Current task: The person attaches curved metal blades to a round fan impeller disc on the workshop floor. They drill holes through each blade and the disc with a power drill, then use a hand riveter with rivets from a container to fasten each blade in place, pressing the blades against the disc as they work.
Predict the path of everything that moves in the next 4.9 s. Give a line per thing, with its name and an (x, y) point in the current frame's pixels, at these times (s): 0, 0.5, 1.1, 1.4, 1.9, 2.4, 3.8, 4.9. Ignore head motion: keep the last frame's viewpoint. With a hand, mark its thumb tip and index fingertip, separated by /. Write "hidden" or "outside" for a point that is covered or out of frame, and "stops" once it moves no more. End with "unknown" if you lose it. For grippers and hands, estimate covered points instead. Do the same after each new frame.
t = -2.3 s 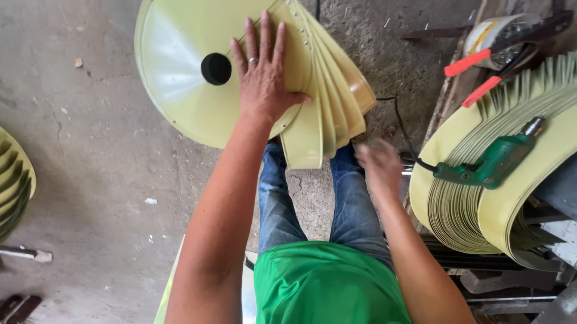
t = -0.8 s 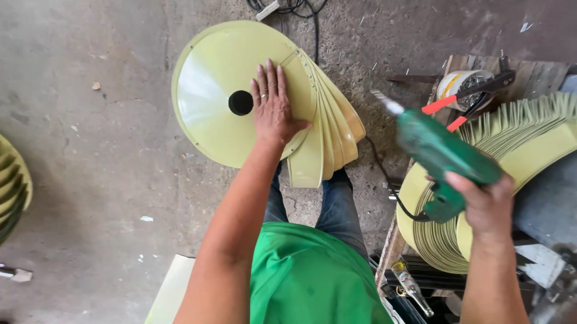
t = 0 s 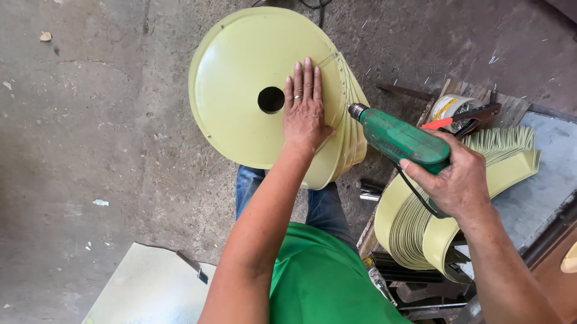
green power drill: (403, 141) (402, 141) (403, 143) (403, 145) (401, 137) (404, 136) (390, 125) (385, 119)
right hand: (404, 164)/(423, 133) (403, 163)/(422, 132) (402, 164)/(421, 135) (401, 164)/(422, 135) (397, 156)/(416, 126) (401, 153)/(417, 129) (391, 139)/(408, 114) (390, 133)/(406, 107)

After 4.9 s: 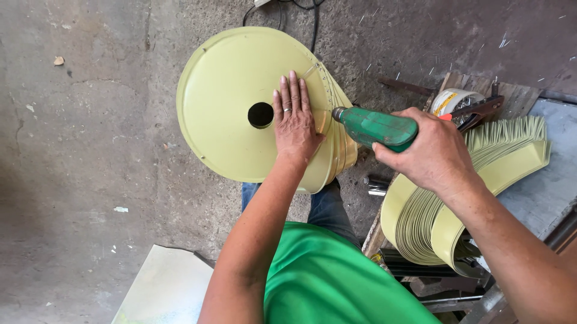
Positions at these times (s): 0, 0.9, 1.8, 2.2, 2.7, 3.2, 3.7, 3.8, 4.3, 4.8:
green power drill: (376, 129) (377, 129) (375, 127) (374, 126) (371, 124) (476, 180) (447, 207) (440, 208) (418, 197) (434, 201)
yellow impeller disc with attached blades: (264, 108) (265, 108) (265, 108) (265, 106) (266, 106) (278, 108) (285, 117) (290, 121) (293, 118) (291, 124)
left hand: (322, 136)/(299, 77) (322, 137)/(299, 78) (323, 137)/(298, 77) (323, 137)/(298, 76) (324, 137)/(300, 76) (329, 144)/(308, 78) (317, 140)/(291, 69) (317, 142)/(293, 69) (314, 139)/(292, 66) (315, 149)/(289, 77)
right hand: (377, 147)/(393, 119) (377, 147)/(393, 119) (375, 147)/(392, 119) (374, 146)/(392, 119) (370, 146)/(388, 117) (469, 207)/(490, 176) (466, 220)/(445, 207) (456, 220)/(438, 206) (430, 209)/(413, 210) (448, 130)/(453, 142)

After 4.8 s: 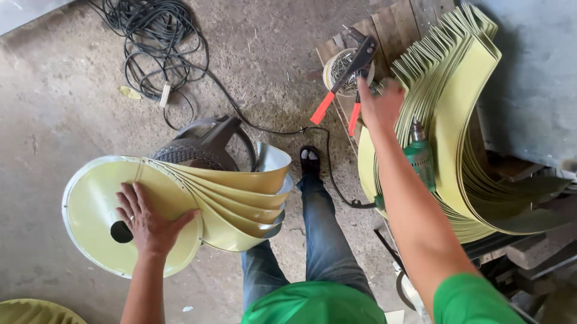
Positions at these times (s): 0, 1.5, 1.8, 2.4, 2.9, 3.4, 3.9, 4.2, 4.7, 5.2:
hand riveter with red grips: (352, 75) (188, 213) (182, 204) (193, 222) (195, 219) (208, 211) (195, 227) (207, 218) (189, 232) (207, 214)
yellow impeller disc with attached blades: (153, 214) (100, 251) (103, 252) (100, 260) (96, 258) (96, 256) (93, 262) (93, 260) (96, 260) (100, 259)
left hand: (199, 213)/(129, 183) (189, 221)/(122, 193) (188, 217)/(122, 194) (160, 209)/(131, 186) (163, 207)/(126, 185) (166, 209)/(130, 186) (160, 211)/(126, 189) (162, 210)/(126, 189) stops
right hand: (361, 84)/(386, 86) (206, 210)/(198, 186) (212, 200)/(206, 187) (206, 211)/(202, 189) (209, 226)/(228, 214) (215, 216)/(234, 209) (213, 241)/(229, 214) (214, 224)/(235, 217) (208, 243)/(221, 215) (218, 222)/(233, 217)

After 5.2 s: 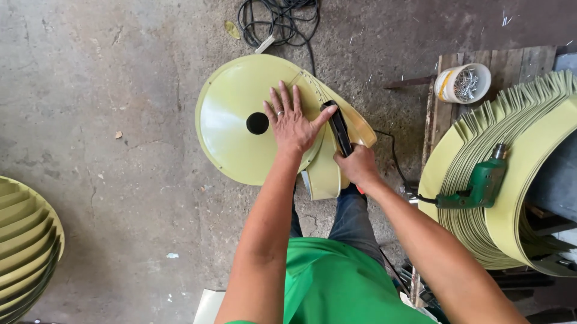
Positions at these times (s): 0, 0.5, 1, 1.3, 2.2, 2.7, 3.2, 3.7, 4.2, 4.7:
hand riveter with red grips: (343, 140) (345, 139) (345, 139) (350, 133) (469, 131) (430, 123) (445, 110) (450, 112) (458, 152) (433, 194)
small silver rivet: hidden hidden hidden hidden hidden hidden hidden (475, 85) (489, 118) (447, 112)
left hand: (335, 110)/(292, 84) (331, 110)/(293, 86) (332, 109)/(293, 84) (318, 112)/(295, 83) (321, 116)/(300, 84) (432, 127)/(415, 127) (450, 118)/(435, 128) (448, 122)/(439, 131) (442, 169)/(428, 163) (414, 200)/(406, 195)
right hand: (335, 156)/(346, 159) (336, 151)/(349, 159) (343, 154)/(350, 151) (344, 144)/(356, 149) (465, 139)/(473, 155) (441, 124)/(424, 145) (438, 86)/(443, 81) (490, 85)/(486, 83) (541, 128)/(538, 122) (475, 149)/(479, 123)

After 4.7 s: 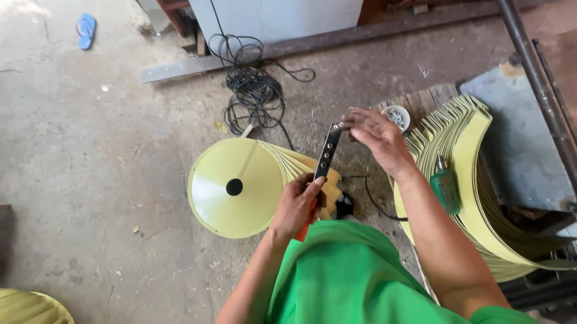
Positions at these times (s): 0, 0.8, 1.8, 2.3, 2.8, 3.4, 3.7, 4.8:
hand riveter with red grips: (324, 167) (323, 145) (390, 112) (374, 122) stops
curved yellow metal blade: (467, 176) (467, 176) (467, 176) (435, 186) (430, 178) (420, 143) (357, 254) (300, 210)
yellow impeller disc with attached blades: (245, 187) (245, 187) (245, 187) (245, 187) (245, 187) (245, 187) (245, 187) (226, 172)
small silver rivet: (340, 125) (313, 92) (361, 89) (377, 87) (377, 87) hidden hidden hidden
left hand: (322, 178)/(324, 181) (324, 156)/(327, 162) (320, 220)/(313, 222) (327, 215)/(319, 214) (333, 220)/(324, 216) (403, 224)/(412, 203) (357, 265)/(353, 258) (242, 200)/(248, 203)
right hand: (348, 136)/(345, 121) (334, 146)/(325, 144) (386, 115)/(407, 112) (464, 228)/(465, 230) (468, 227)/(464, 223) (474, 208)/(474, 210) (387, 226)/(387, 205) (305, 185)/(303, 184)

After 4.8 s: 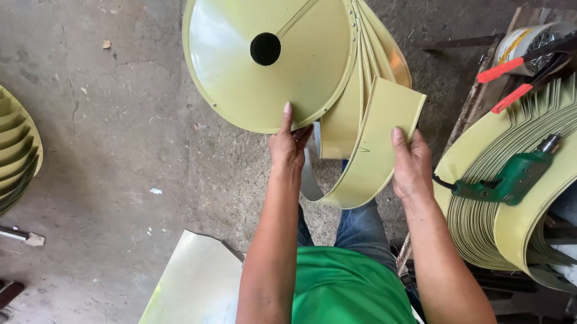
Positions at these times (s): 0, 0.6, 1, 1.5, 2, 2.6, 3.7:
curved yellow metal blade: (370, 162) (351, 153) (347, 145) (332, 140) (331, 135) (332, 144) (336, 135)
yellow impeller disc with attached blades: (279, 54) (281, 54) (282, 52) (282, 53) (283, 50) (284, 50) (289, 38)
left hand: (287, 108)/(288, 110) (283, 106)/(284, 109) (282, 105)/(284, 109) (283, 107)/(286, 110) (281, 104)/(287, 108) (286, 103)/(289, 107) outside
right hand: (395, 131)/(388, 124) (365, 133)/(388, 118) (358, 132)/(385, 107) (345, 104)/(363, 77) (339, 112)/(371, 82) (339, 110)/(362, 82) (345, 97)/(361, 66)

